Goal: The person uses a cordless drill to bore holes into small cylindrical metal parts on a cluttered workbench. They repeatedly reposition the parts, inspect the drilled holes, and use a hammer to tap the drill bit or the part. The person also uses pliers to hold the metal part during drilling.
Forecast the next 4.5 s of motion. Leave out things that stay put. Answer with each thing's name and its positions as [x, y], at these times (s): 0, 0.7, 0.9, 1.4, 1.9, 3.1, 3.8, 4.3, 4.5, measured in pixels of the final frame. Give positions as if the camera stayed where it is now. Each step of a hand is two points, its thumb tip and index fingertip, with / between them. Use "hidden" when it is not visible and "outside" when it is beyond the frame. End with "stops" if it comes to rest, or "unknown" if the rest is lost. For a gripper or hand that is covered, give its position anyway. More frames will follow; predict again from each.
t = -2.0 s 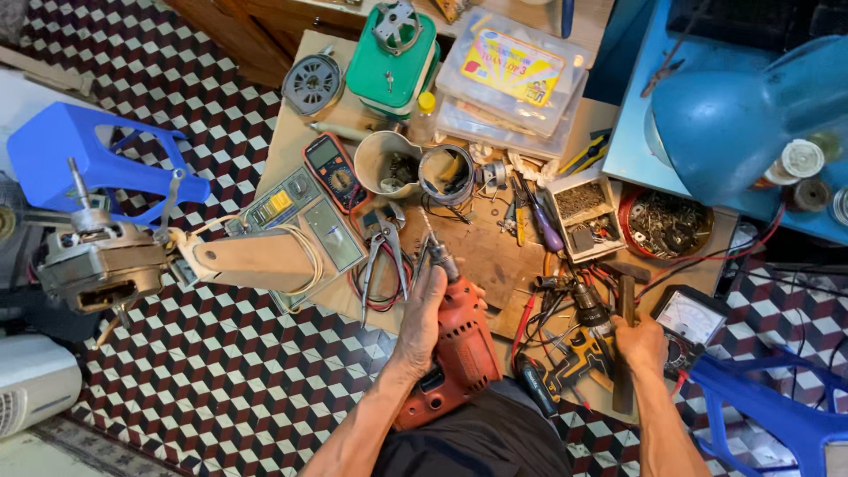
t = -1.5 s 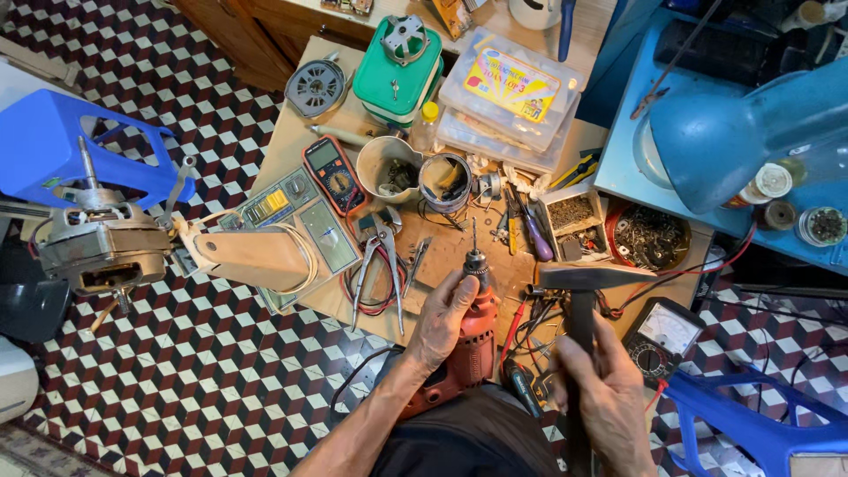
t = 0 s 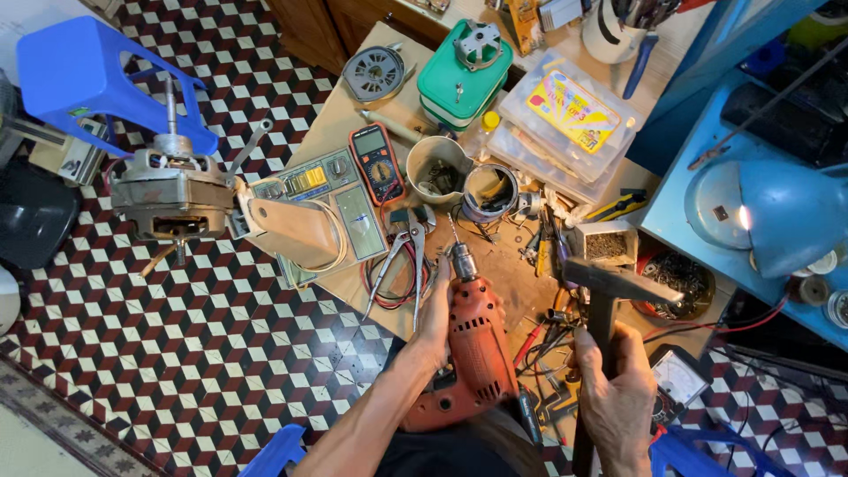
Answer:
red-orange electric drill: [477, 344] [452, 371] [450, 384] [444, 457] outside outside outside outside outside
dark steel hammer: [604, 311] [525, 350] [511, 367] [486, 325] [369, 368] outside outside [404, 439] [394, 464]
left hand: [439, 259]/[485, 286] [416, 300]/[434, 292] [411, 312]/[412, 294] [431, 383]/[412, 370] outside outside outside/[286, 476] outside/[292, 461] outside/[297, 455]
right hand: [580, 337]/[588, 330] [483, 375]/[502, 369] [486, 385]/[480, 357] [493, 348]/[477, 327] [344, 427]/[310, 387] outside/[345, 470] outside/[355, 467] outside/[376, 449] [420, 475]/[394, 446]

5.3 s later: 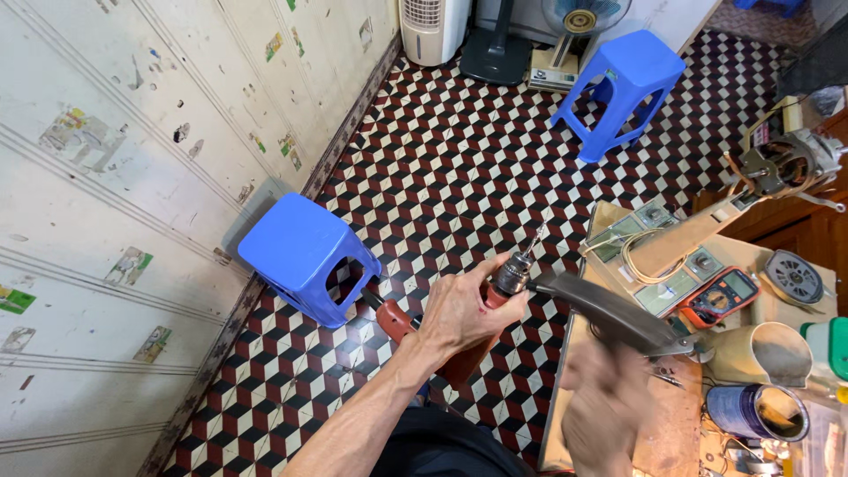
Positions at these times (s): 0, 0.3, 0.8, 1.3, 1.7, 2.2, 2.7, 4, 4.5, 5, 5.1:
red-orange electric drill: [466, 344] [468, 353] [470, 358] [467, 372] [469, 371] [464, 385] [463, 384] outside outside outside outside
dark steel hammer: [610, 329] [593, 327] [617, 333] [566, 330] [627, 381] [577, 364] [555, 388] hidden hidden hidden hidden
left hand: [519, 300]/[503, 253] [519, 307]/[501, 263] [525, 318]/[506, 269] [529, 332]/[509, 281] [525, 331]/[509, 284] [526, 342]/[506, 293] [529, 348]/[512, 339] outside [598, 368]/[596, 364] outside outside
right hand: [584, 330]/[598, 301] [577, 334]/[580, 310] [581, 339]/[586, 321] [570, 353]/[582, 330] [588, 377]/[604, 343] [574, 380]/[582, 350] [567, 405]/[577, 394] outside outside outside outside

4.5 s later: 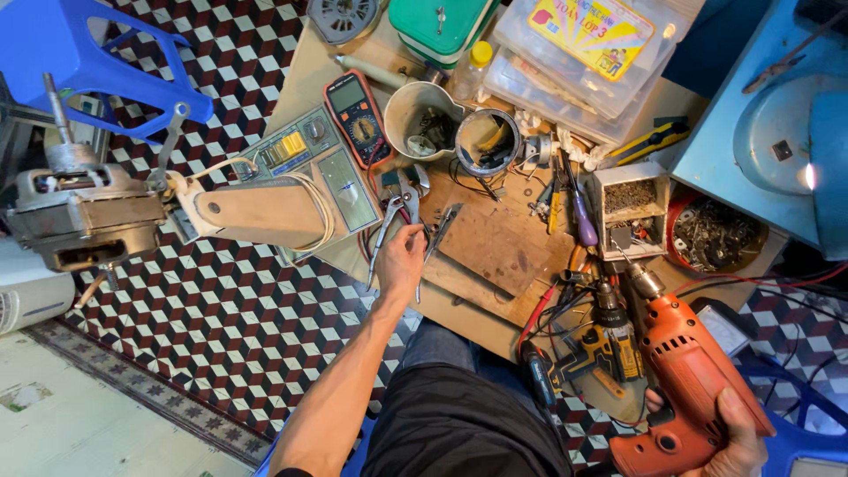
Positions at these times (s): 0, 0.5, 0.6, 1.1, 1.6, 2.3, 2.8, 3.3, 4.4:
red-orange electric drill: [689, 364] [678, 379] [679, 381] [677, 389] [643, 368] [629, 361] [628, 362] [625, 361] [601, 312]
small cylindrical metal part with flat bracket: [576, 277] [576, 277] [576, 277] [551, 252] [511, 225] [517, 224] [517, 224] [514, 228] [501, 247]
left hand: [422, 235]/[420, 228] [534, 281]/[538, 261] [555, 289]/[561, 266] [543, 262]/[540, 252] [503, 240]/[511, 239] [507, 246]/[516, 241] [509, 248]/[516, 238] [508, 240]/[517, 236] [504, 259]/[508, 234]
right hand: [728, 394]/[698, 366] [708, 402]/[694, 378] [706, 405]/[693, 380] [707, 412]/[698, 391] [672, 390]/[662, 371] [655, 383]/[645, 366] [653, 384]/[647, 367] [652, 384]/[649, 367] [598, 331]/[622, 309]

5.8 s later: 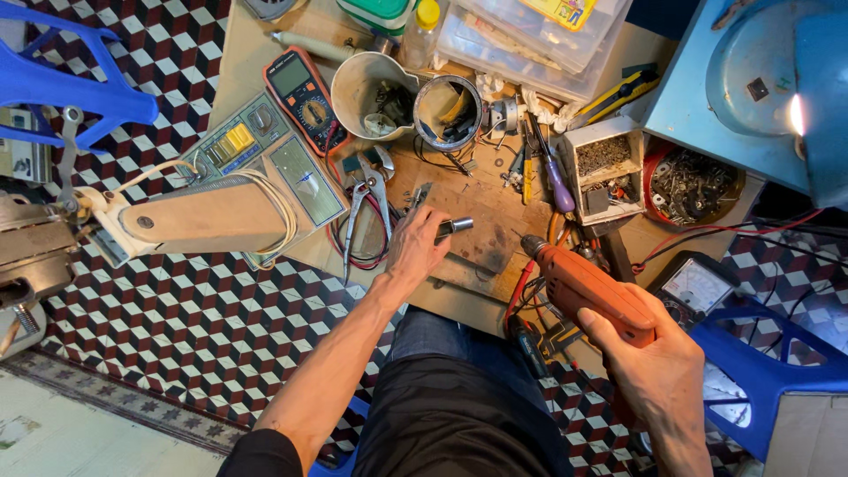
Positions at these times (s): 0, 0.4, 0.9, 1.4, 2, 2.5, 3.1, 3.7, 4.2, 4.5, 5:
red-orange electric drill: [592, 294] [598, 296] [579, 294] [606, 293] [601, 283] [600, 261] [598, 252] [586, 238] [579, 239] stops
small cylindrical metal part with flat bracket: [454, 227] [472, 215] [477, 216] [485, 208] [484, 208] [484, 204] [486, 204] [486, 204] [484, 211] [482, 215] [482, 218]
left hand: [451, 238]/[450, 216] [473, 226]/[471, 208] [481, 225]/[479, 206] [478, 219]/[482, 202] [480, 219]/[480, 198] [480, 216]/[481, 197] [478, 217]/[483, 197] [476, 218]/[483, 197] [480, 228]/[489, 204] [483, 233]/[492, 210] [488, 236]/[495, 214]
right hand: [587, 314]/[616, 289] [594, 321]/[621, 295] [575, 325]/[611, 290] [601, 317]/[630, 289] [603, 307]/[627, 281] [597, 281]/[622, 260] [591, 266]/[615, 246] [581, 250]/[601, 230] [572, 254]/[596, 222] [573, 254]/[602, 231] [565, 260]/[599, 237]

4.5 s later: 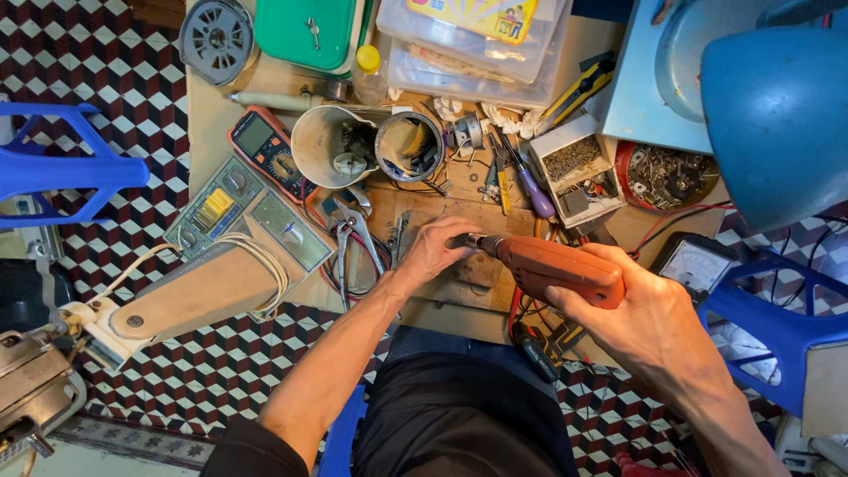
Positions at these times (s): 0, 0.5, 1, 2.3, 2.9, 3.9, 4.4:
left hand: [473, 253]/[477, 229] [479, 254]/[481, 232] [477, 253]/[490, 231] [479, 253]/[491, 235] [481, 252]/[493, 234] [483, 265]/[474, 212] [479, 265]/[413, 181]

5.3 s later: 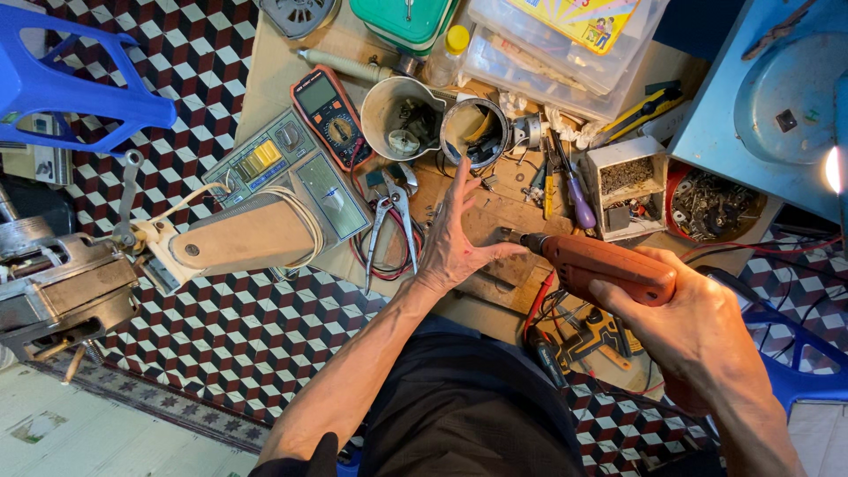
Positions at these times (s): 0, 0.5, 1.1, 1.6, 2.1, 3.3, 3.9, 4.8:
left hand: [521, 255]/[462, 158] [517, 259]/[509, 197] [513, 250]/[522, 224] [517, 243]/[520, 225] [517, 247]/[525, 224] [508, 245]/[523, 223] stops
right hand: [598, 289]/[625, 265] [596, 288]/[623, 266] [599, 284]/[631, 258] [604, 284]/[634, 255] [604, 284]/[634, 258] [591, 273]/[624, 250] [589, 272]/[619, 251] [583, 271]/[614, 248]

